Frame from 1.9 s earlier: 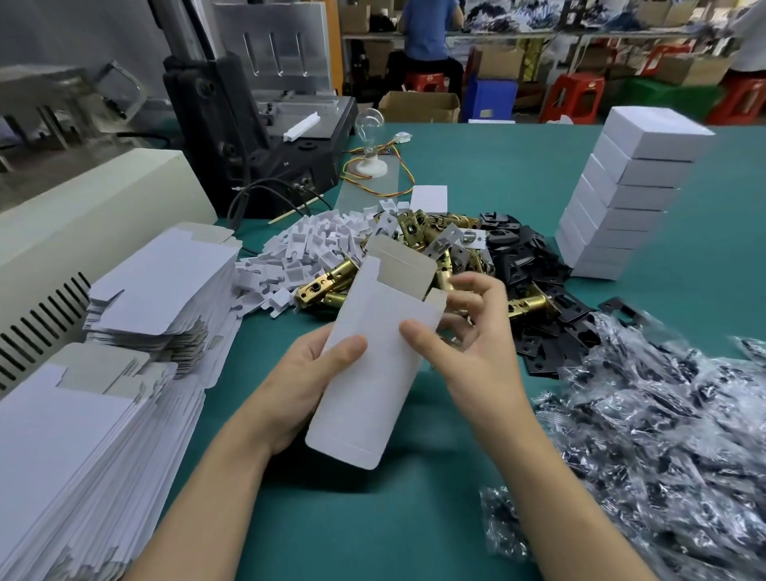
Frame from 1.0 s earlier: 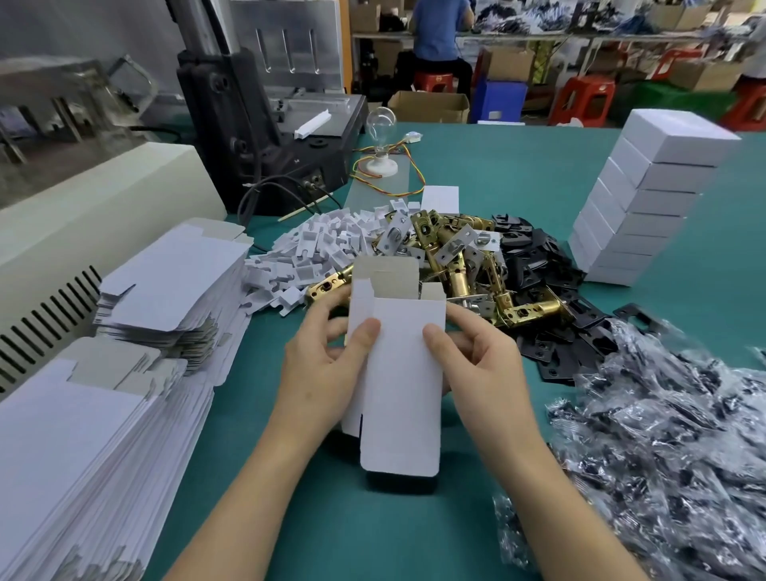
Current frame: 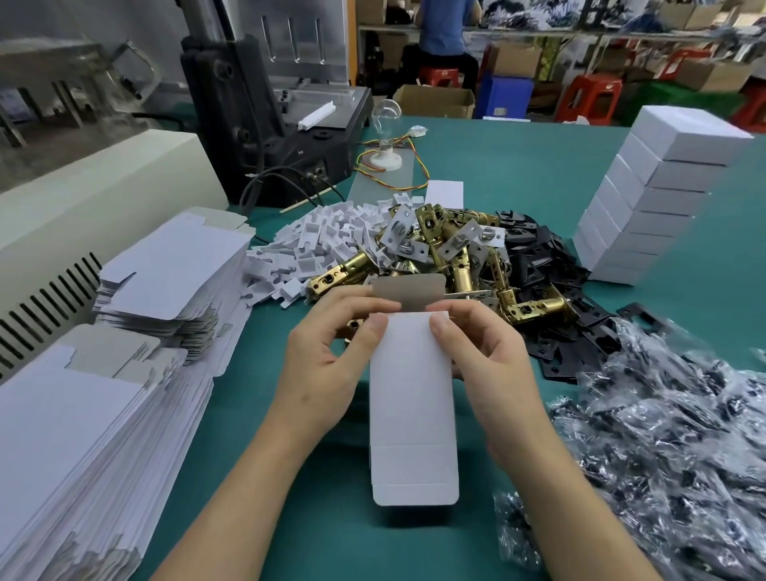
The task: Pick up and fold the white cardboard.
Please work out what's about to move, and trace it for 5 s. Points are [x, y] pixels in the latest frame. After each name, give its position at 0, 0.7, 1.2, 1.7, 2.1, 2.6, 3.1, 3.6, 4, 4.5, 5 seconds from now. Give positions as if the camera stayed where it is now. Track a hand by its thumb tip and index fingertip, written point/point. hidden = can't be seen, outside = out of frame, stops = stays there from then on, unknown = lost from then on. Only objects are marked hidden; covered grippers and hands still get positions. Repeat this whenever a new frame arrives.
white cardboard box: [412, 395] [423, 430] [411, 439] [438, 448] [430, 450] [440, 443] [426, 425] [420, 428] [422, 430] [435, 424] [439, 415]
left hand: [379, 311]/[396, 300] [390, 317]/[405, 332] [382, 322]/[396, 322] [400, 341]/[400, 348] [393, 340]/[394, 349] [398, 342]/[410, 336] [382, 329]/[397, 315] [384, 327]/[391, 326] [386, 328]/[390, 328] [388, 337]/[412, 319] [384, 328]/[400, 327]
right hand: [434, 316]/[425, 314] [420, 321]/[415, 319] [405, 345]/[407, 318] [409, 343]/[409, 336] [411, 347]/[403, 333] [411, 340]/[413, 327] [414, 344]/[413, 328] [408, 351]/[402, 339] [408, 350]/[402, 338] [421, 342]/[412, 319] [432, 332]/[431, 319]

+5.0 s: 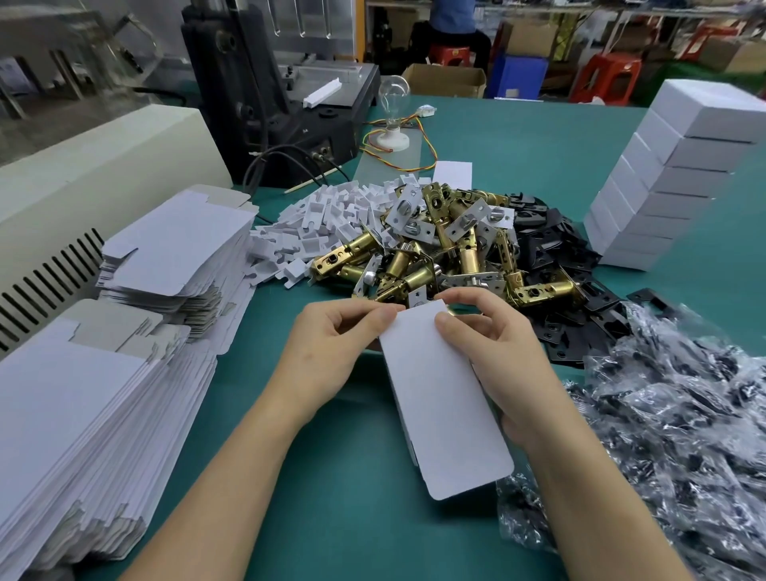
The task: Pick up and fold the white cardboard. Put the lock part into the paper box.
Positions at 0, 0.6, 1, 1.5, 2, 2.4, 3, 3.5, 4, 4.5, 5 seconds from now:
white cardboard box: [442, 395] [374, 372] [378, 332] [412, 325] [434, 354] [437, 358] [432, 351] [426, 344] [424, 347] [432, 350] [431, 350]
brass door latch: [542, 291] [542, 291] [542, 291] [542, 291] [542, 259] [541, 230] [541, 179] [453, 263] [448, 313] hidden hidden
left hand: [388, 308]/[404, 308] [360, 293]/[371, 319] [376, 332]/[389, 316] [395, 336]/[395, 300] [407, 371]/[410, 343] [416, 371]/[414, 346] [415, 363]/[416, 330] [412, 355]/[411, 318] [413, 355]/[412, 319] [411, 368]/[408, 340] [411, 367]/[409, 341]
right hand: [436, 313]/[436, 299] [421, 342]/[406, 281] [403, 349]/[405, 308] [449, 303]/[444, 294] [495, 318]/[495, 277] [527, 307]/[515, 277] [560, 173]/[549, 131] [489, 258]/[465, 229] [447, 306]/[421, 301] [537, 247]/[522, 244] [530, 346]/[545, 304]

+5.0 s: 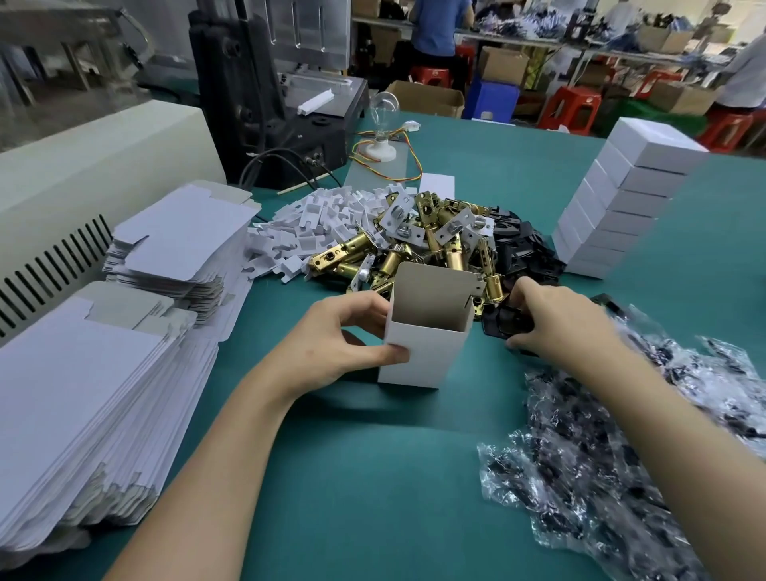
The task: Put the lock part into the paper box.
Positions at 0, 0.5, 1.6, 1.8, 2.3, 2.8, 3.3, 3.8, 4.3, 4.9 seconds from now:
white cardboard box: [425, 335] [425, 338] [423, 336] [423, 336] [423, 331] [416, 324] stops
white plastic lock part: hidden hidden hidden hidden [359, 128] [418, 268] hidden hidden hidden hidden
black strike plate: [526, 336] [526, 336] [526, 336] [526, 336] [526, 336] [526, 336] [526, 336] [526, 336] [507, 343] [470, 353]
left hand: [408, 350]/[406, 327] [408, 353]/[403, 329] [410, 359]/[397, 336] [410, 358]/[397, 335] [408, 350]/[404, 329] [405, 328]/[401, 296] stops
right hand: [506, 340]/[520, 302] [504, 303]/[500, 294] [381, 203]/[346, 212] [376, 209]/[351, 216] [369, 117]/[373, 111] [421, 257]/[418, 256] [423, 241]/[410, 251] [507, 349]/[501, 313] [498, 345]/[502, 336] [471, 371]/[469, 359]

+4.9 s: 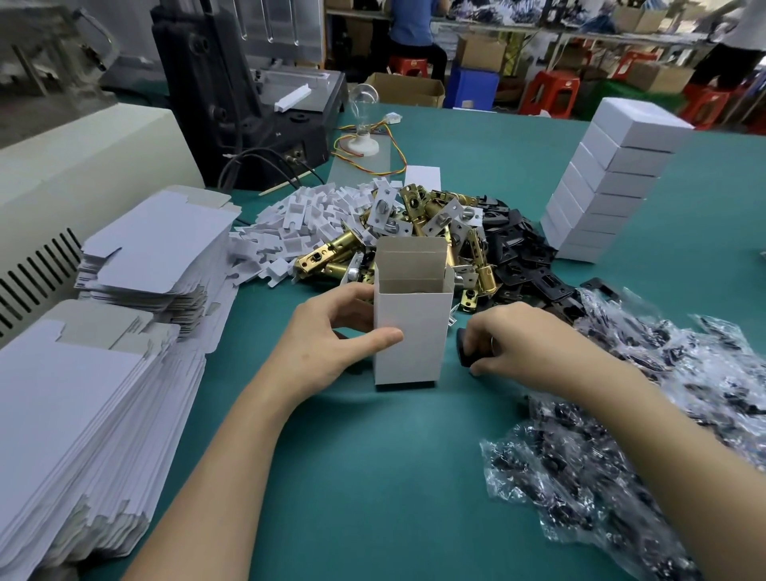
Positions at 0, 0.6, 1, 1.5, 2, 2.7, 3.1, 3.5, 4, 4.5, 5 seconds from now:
white cardboard box: [410, 323] [411, 323] [412, 325] [411, 327] [410, 333] [405, 331] [407, 328] [409, 327] [411, 329] [401, 336] [407, 325]
black strike plate: [467, 347] [491, 298] [495, 258] [485, 242] [402, 285] hidden hidden hidden hidden hidden hidden
small clear bag of screws: [515, 471] [515, 471] [515, 471] [515, 471] [515, 471] [515, 471] [515, 471] [513, 434] [473, 249] hidden hidden
left hand: [398, 331]/[396, 296] [406, 337]/[383, 261] [419, 330]/[390, 236] [408, 316]/[397, 283] [418, 322]/[377, 281] [415, 323]/[379, 274] [413, 322]/[377, 270] [413, 321]/[379, 273] [417, 325]/[375, 280] [411, 322]/[379, 272] [405, 307]/[406, 282]
right hand: [468, 366]/[466, 354] [495, 288]/[481, 290] [499, 251]/[474, 243] [501, 234]/[488, 237] [410, 267]/[413, 281] [402, 258]/[401, 264] [492, 485]/[473, 426] [490, 424]/[493, 401] [469, 238]/[503, 230] [391, 286]/[389, 285] [438, 286]/[436, 268]

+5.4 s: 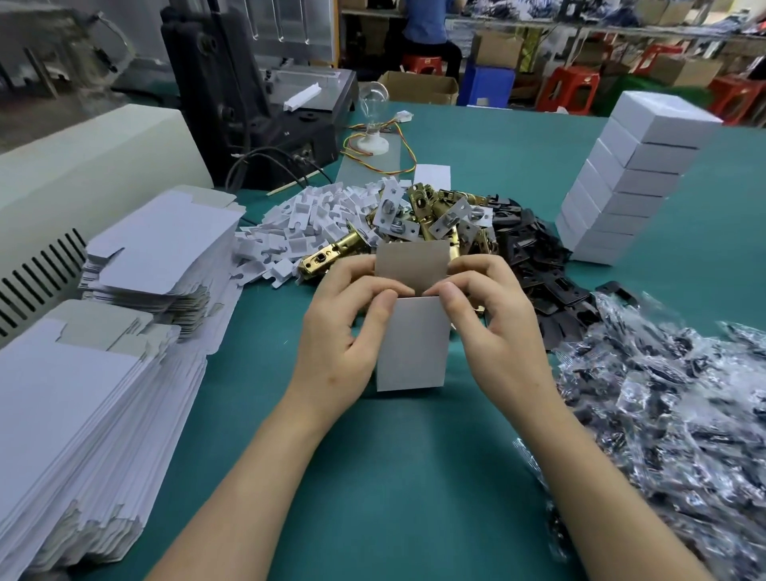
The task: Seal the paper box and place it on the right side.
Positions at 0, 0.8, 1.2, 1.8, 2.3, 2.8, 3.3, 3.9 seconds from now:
white cardboard box: [412, 331] [415, 338] [413, 339] [415, 343] [415, 344] [415, 346] [416, 345] [406, 324]
left hand: [384, 289]/[403, 288] [396, 298]/[404, 296] [399, 295]/[405, 284] [401, 299]/[411, 289] [399, 302]/[411, 296] [405, 318]/[416, 301] [402, 325]/[417, 305] [392, 307]/[389, 285]
right hand: [442, 287]/[429, 300] [435, 297]/[427, 294] [435, 299]/[423, 292] [444, 302]/[422, 292] [441, 311]/[423, 294] [435, 320]/[428, 297] [435, 316]/[425, 302] [385, 355]/[440, 257]

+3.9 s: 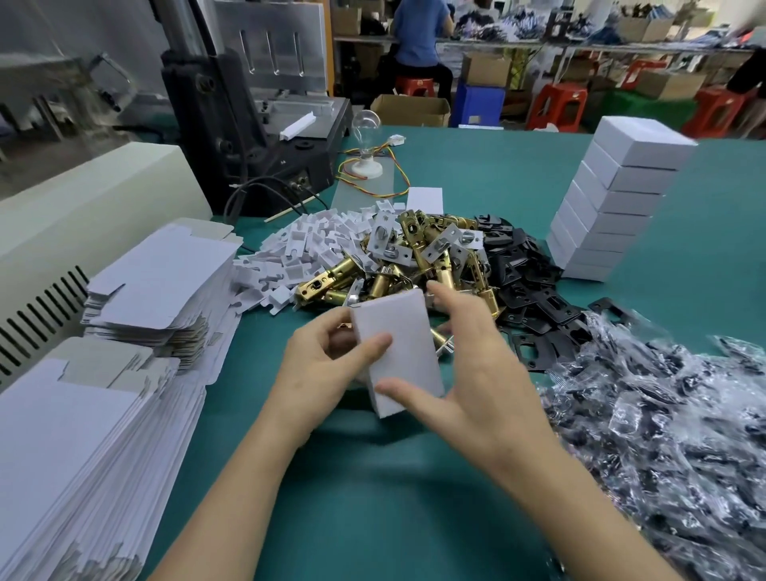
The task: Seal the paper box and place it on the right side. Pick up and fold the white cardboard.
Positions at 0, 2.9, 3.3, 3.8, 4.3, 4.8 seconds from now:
white cardboard box: [399, 352] hidden [427, 193] stops
white cardboard box: [51, 437] [113, 177] [404, 320] [408, 354] [407, 371] [401, 352]
left hand: [385, 335]/[382, 312] [349, 324]/[360, 336] [320, 290]/[365, 316] [411, 347]/[440, 332] [422, 378]/[418, 327] [392, 333]/[398, 325]
right hand: [378, 385]/[430, 286] [325, 191]/[296, 159] [458, 312]/[463, 271] [435, 324]/[455, 269] [419, 339]/[444, 328] [423, 325]/[419, 309]

